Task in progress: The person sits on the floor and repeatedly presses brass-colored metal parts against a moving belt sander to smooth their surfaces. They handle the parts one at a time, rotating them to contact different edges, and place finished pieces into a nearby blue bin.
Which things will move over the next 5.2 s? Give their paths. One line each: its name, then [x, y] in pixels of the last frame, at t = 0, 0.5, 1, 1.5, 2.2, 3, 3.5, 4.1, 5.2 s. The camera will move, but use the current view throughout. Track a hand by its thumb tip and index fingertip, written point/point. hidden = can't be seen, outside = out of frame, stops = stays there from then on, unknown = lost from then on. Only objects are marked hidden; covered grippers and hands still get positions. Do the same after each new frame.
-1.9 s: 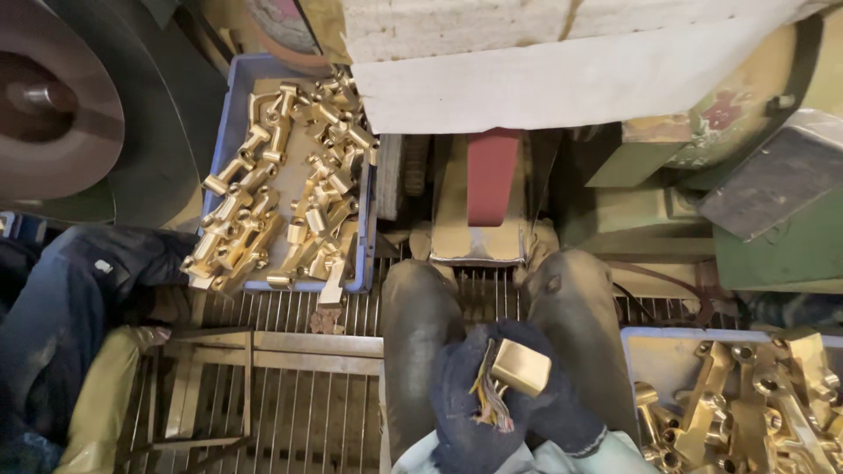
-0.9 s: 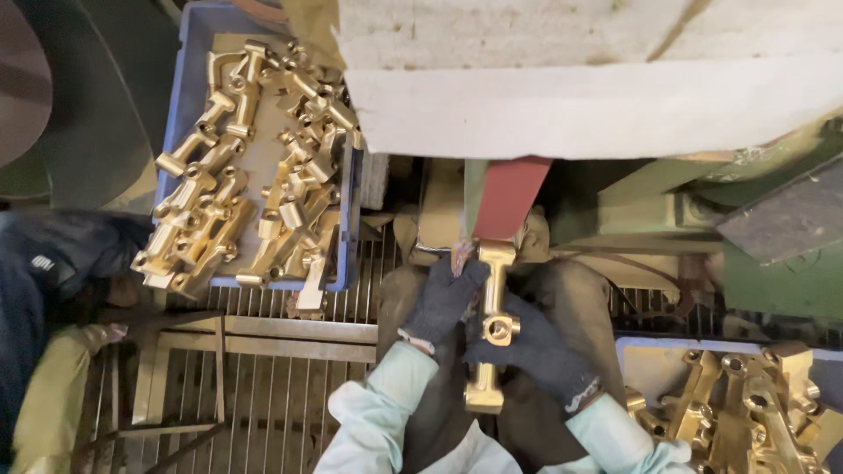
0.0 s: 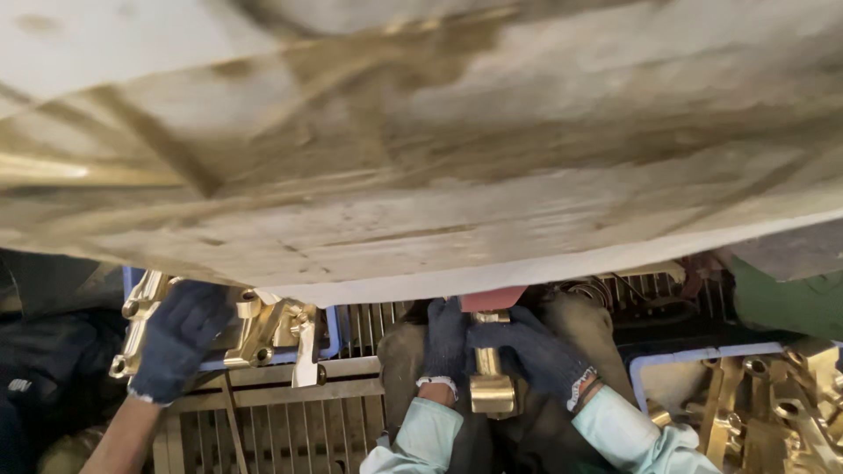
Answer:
brass faucet body: [489, 336] [490, 367] [486, 367] [492, 332] [500, 359] [493, 337] [528, 464] [538, 430] [497, 359]
small worn folded pad: [449, 299] [445, 299] [445, 300] [444, 285] [457, 351] [444, 288] [474, 461] [416, 419] [456, 294]
left hand: [458, 289]/[467, 291] [467, 307]/[473, 304] [462, 304]/[472, 302] [460, 281]/[473, 282] [489, 367]/[477, 320] [462, 286]/[471, 300] outside/[514, 426] [471, 439]/[468, 414] [479, 304]/[478, 300]
right hand: [480, 332]/[478, 318] [481, 399]/[470, 355] [479, 391]/[469, 359] [484, 330]/[478, 318] [485, 388]/[482, 355] [488, 340]/[482, 324] outside/[506, 415] [518, 470]/[523, 427] [475, 397]/[470, 337]

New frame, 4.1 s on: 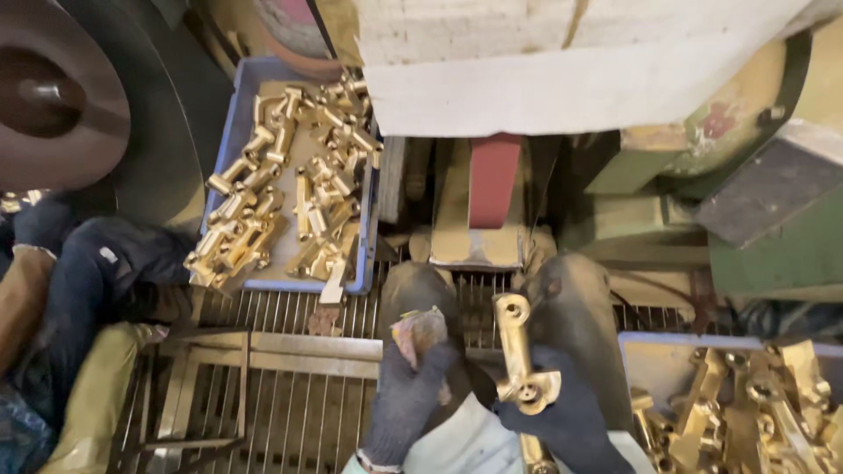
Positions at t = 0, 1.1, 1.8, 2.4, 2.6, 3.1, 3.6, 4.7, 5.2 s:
brass faucet body: [526, 386] [496, 315] [492, 309] [485, 312] [485, 312] [489, 303] [494, 317] [489, 320] [510, 338]
small worn folded pad: [419, 337] [470, 258] [462, 274] [453, 270] [455, 264] [457, 258] [460, 266] [458, 266] [450, 297]
left hand: [463, 360]/[464, 345] [487, 267]/[488, 268] [467, 267]/[472, 271] [472, 277]/[476, 269] [473, 270]/[477, 265] [470, 257]/[479, 259] [476, 266]/[482, 263] [474, 266]/[478, 275] [454, 291]/[468, 295]
right hand: [502, 416]/[512, 384] [472, 339]/[476, 294] [482, 293]/[479, 283] [466, 340]/[466, 282] [466, 338]/[463, 284] [471, 305]/[468, 300] [472, 328]/[470, 300] [472, 334]/[474, 308] [493, 368]/[492, 315]

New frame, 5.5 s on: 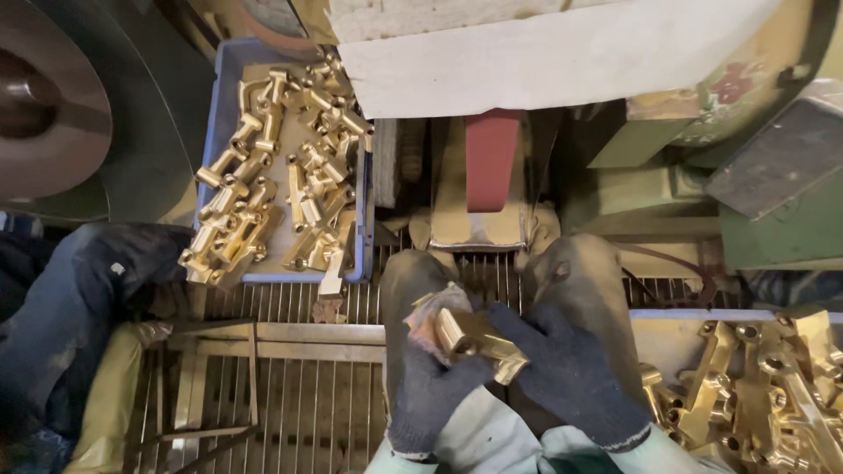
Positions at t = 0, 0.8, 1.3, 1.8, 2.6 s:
brass faucet body: [482, 342] [563, 301] [556, 243] stops
small worn folded pad: [432, 320] [455, 290] [476, 255] stops
left hand: [478, 359]/[459, 313] [479, 319]/[478, 280] [497, 255]/[499, 245] [495, 246]/[501, 240] [490, 250]/[497, 252]
right hand: [513, 361]/[499, 311] [629, 308]/[631, 289] [622, 222]/[617, 221] [609, 234]/[604, 225] [611, 231]/[600, 226]

